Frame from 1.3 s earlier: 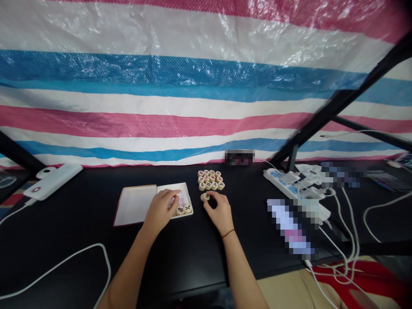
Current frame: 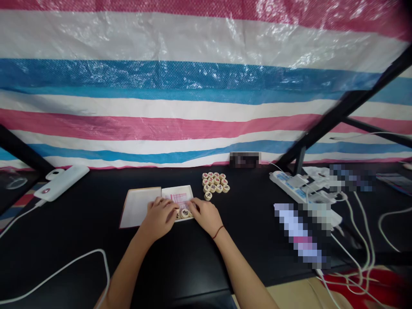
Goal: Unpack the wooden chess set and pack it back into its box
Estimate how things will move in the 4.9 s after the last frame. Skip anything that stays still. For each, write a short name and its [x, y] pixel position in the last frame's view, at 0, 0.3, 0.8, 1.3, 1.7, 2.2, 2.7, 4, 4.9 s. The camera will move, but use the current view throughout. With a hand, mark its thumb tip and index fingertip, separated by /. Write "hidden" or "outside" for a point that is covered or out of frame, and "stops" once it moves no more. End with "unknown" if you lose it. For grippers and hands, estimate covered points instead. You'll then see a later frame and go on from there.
round wooden chess piece: hidden hidden hidden [185, 205] [194, 210] [216, 198] [215, 199] hidden hidden
round wooden chess piece: hidden hidden hidden hidden hidden [173, 198] [218, 197] stops
round wooden chess piece: [185, 213] [185, 213] [185, 213] [185, 213] [185, 213] [185, 213] [185, 213] [186, 215] [193, 203]
left hand: [176, 210]/[180, 210] [176, 211]/[179, 210] [177, 213]/[180, 216] [188, 206]/[186, 204] [190, 207]/[191, 204] [178, 202]/[177, 194] [188, 216]/[188, 197] [190, 219]/[190, 213] [194, 205]/[196, 199]
right hand: [189, 203]/[190, 208] [189, 203]/[189, 207] [190, 203]/[189, 207] [187, 211]/[182, 199] [194, 211]/[192, 199] [213, 201]/[214, 198] [215, 201]/[216, 197] [196, 207]/[191, 209] [194, 213]/[194, 200]

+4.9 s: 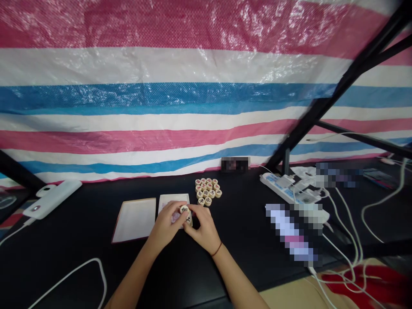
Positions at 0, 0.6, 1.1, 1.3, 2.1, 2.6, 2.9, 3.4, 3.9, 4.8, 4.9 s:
round wooden chess piece: [188, 213] [215, 202] hidden hidden hidden hidden hidden hidden hidden hidden hidden
round wooden chess piece: [184, 209] [175, 205] [208, 206] [216, 200] stops
round wooden chess piece: hidden hidden hidden hidden hidden hidden [189, 214] [223, 202] [221, 202] hidden hidden
round wooden chess piece: [187, 219] [187, 219] [187, 219] [187, 219] [187, 219] [186, 218] [185, 211] [178, 206] [193, 214] [221, 200] [221, 200]
left hand: [185, 211]/[187, 205] [180, 209]/[179, 200] [189, 225]/[192, 206] [184, 225]/[185, 208] [187, 223]/[185, 210] [188, 218]/[187, 219] [188, 213]/[187, 212] [181, 209]/[180, 203] [191, 222]/[195, 210] [186, 221]/[186, 215] [185, 219]/[185, 212]
right hand: [186, 219]/[185, 206] [216, 204]/[215, 201] [205, 208]/[205, 204] [218, 203]/[218, 199] [215, 202]/[215, 199] [192, 212]/[186, 211] [191, 220]/[188, 212] [223, 203]/[223, 201] [194, 216]/[195, 210] [220, 202]/[223, 200] [221, 202]/[223, 197]

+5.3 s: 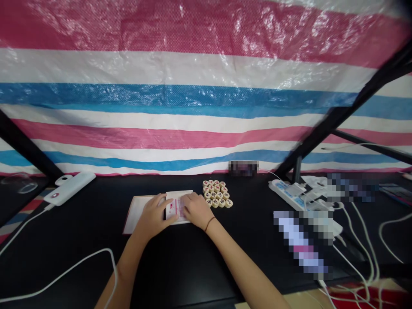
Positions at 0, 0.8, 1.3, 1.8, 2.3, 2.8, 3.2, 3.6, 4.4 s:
white box base tray: [180, 207] [186, 203] [186, 203] [186, 203] [186, 203] [186, 203] [186, 203] [186, 203] [191, 215]
red-edged box lid: [140, 214] [140, 214] [152, 205] stops
folded paper chessboard: [178, 208] [224, 229] [220, 221] [221, 219] [221, 219] [221, 219] [221, 219] [221, 219] [221, 225]
left hand: [175, 214]/[173, 200] [168, 229]/[165, 208] [175, 221]/[175, 207] [180, 228]/[181, 222] [179, 230]/[180, 237] [180, 230]/[181, 236] [180, 230]/[181, 237] [180, 232]/[181, 238] [183, 235]/[185, 236]
right hand: [186, 207]/[182, 202] [228, 223]/[225, 220] [217, 226]/[215, 218] [206, 228]/[205, 230] [187, 232]/[188, 237] [186, 230]/[188, 236] [187, 230]/[188, 236] [191, 230]/[192, 238] [228, 230]/[224, 227]

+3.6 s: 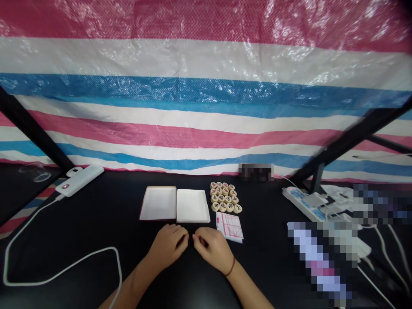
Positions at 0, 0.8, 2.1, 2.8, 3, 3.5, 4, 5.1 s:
white box base tray: [192, 206] [198, 220] stops
folded paper chessboard: [229, 227] [230, 233] [196, 220] [199, 218] stops
round wooden chess piece: hidden hidden hidden hidden hidden [197, 191] [192, 198] [184, 207]
left hand: [185, 235]/[186, 242] [188, 239]/[190, 240] [186, 229]/[189, 219] [179, 175]/[183, 173] [185, 189]/[190, 187] [190, 199]/[192, 186] [189, 204]/[190, 197] [186, 207]/[186, 203]
right hand: [197, 235]/[198, 244] [237, 240]/[232, 235] [204, 207]/[199, 205] [207, 184]/[206, 182] [210, 185]/[208, 183] [197, 189]/[195, 183] [192, 199]/[192, 191] [195, 203]/[193, 199]

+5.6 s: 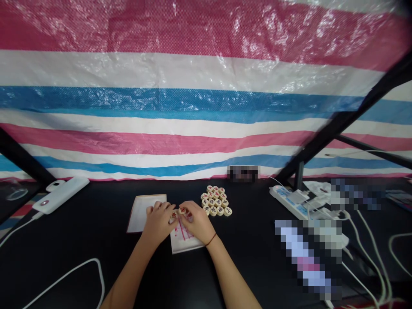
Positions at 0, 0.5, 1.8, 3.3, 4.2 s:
round wooden chess piece: [181, 212] [176, 213] [173, 214] hidden hidden
right hand: [183, 215]/[178, 208] [180, 217]/[175, 216] [176, 219]/[170, 216] [207, 190]/[206, 184] [181, 208]/[181, 204]

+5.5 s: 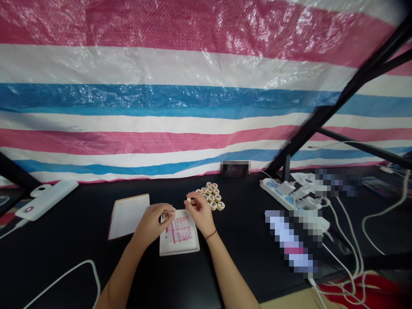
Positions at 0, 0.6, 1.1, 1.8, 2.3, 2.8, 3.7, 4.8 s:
round wooden chess piece: [189, 200] [177, 215] [172, 216] [173, 215] [173, 216] [172, 218] hidden hidden
round wooden chess piece: hidden hidden hidden hidden hidden [184, 206] [173, 209] hidden
round wooden chess piece: hidden hidden hidden hidden hidden hidden [194, 200] [179, 217]
left hand: [171, 214]/[172, 213] [172, 219]/[176, 212] [166, 218]/[175, 211] [172, 218]/[176, 210] [172, 220]/[177, 211] [175, 220]/[176, 200] [174, 213]/[175, 212] [175, 222]/[180, 211]
right hand: [186, 202]/[186, 198] [179, 219]/[174, 214] [176, 220]/[175, 219] [205, 183]/[205, 180] [207, 187]/[206, 184] [182, 205]/[182, 201] [192, 199]/[193, 197] [182, 222]/[179, 221]

